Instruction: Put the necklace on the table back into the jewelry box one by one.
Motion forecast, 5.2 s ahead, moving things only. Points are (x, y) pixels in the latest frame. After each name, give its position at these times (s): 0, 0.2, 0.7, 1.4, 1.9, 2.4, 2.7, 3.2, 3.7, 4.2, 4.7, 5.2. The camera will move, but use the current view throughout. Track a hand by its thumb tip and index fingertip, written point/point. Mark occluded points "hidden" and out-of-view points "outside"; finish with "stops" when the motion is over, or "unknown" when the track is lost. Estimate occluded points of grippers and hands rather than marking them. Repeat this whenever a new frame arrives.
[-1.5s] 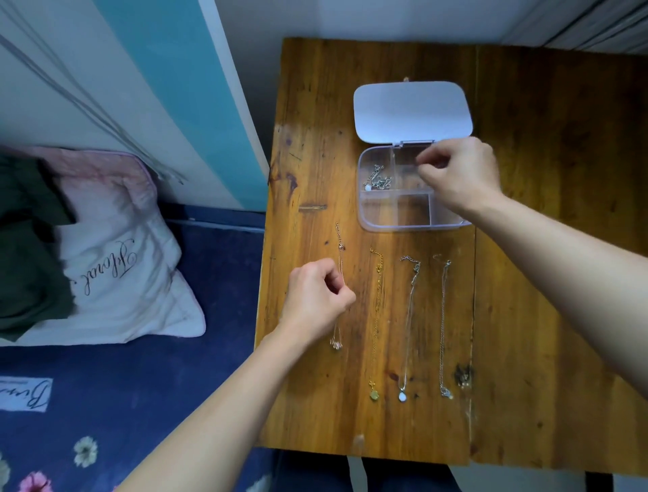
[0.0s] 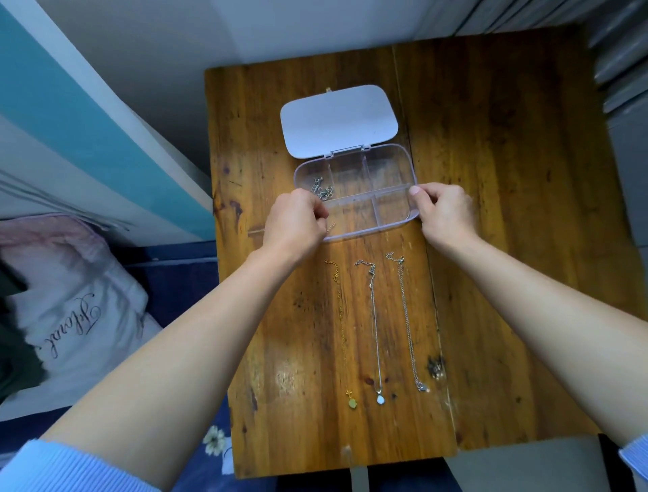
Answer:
gold necklace: (342, 330) (342, 330) (344, 331) (348, 319) (377, 227) (381, 176) stops
silver chain necklace: (408, 323) (408, 323) (408, 323) (408, 323) (408, 323) (408, 323) (408, 323) (409, 324) (413, 308) (430, 196) (403, 209) (406, 202)
left hand: (318, 217)/(327, 218) (334, 212)/(327, 220) (314, 227)/(305, 223) (314, 226)/(305, 222) (313, 226)/(305, 221) (313, 226)/(306, 222) (312, 227)/(305, 222) (339, 238)/(338, 235) (336, 236)/(339, 237) (334, 236)/(339, 238) stops
right hand: (416, 185)/(415, 186) (415, 186)/(415, 187) (337, 315)/(349, 316) (362, 306)/(361, 307) (397, 179)/(394, 170) (393, 162)/(391, 160) (393, 163)/(390, 161) (401, 307)/(418, 316) (421, 293)/(418, 304) (453, 177)/(448, 168) (413, 183)/(405, 180) (427, 184)/(418, 184)

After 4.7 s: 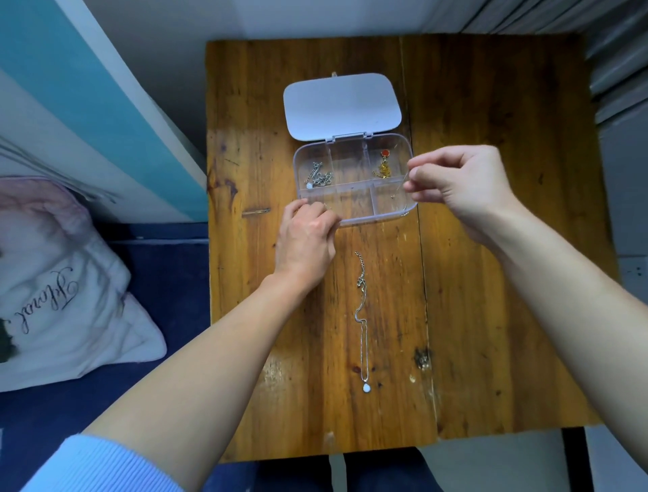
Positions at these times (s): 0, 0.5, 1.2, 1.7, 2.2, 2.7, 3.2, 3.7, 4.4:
silver chain necklace: (404, 197) (408, 190) (391, 205) stops
silver necklace with white pendant: (361, 323) (361, 323) (361, 323) (361, 323) (363, 332) (419, 320) (561, 258) (600, 249) outside
left hand: (328, 223)/(334, 226) (327, 225)/(334, 226) (329, 224)/(335, 226) (335, 229)/(339, 222) (356, 287)/(358, 281) (386, 273)/(382, 268) (505, 209)/(511, 211) (575, 177)/(578, 178) (516, 132)/(509, 120)
right hand: (416, 171)/(408, 167) (430, 173)/(421, 172) (397, 190)/(394, 188) (384, 293)/(388, 294) (358, 379)/(368, 385) (452, 369)/(452, 368) (595, 328)/(583, 313) (579, 309)/(581, 309) (606, 229)/(591, 238)

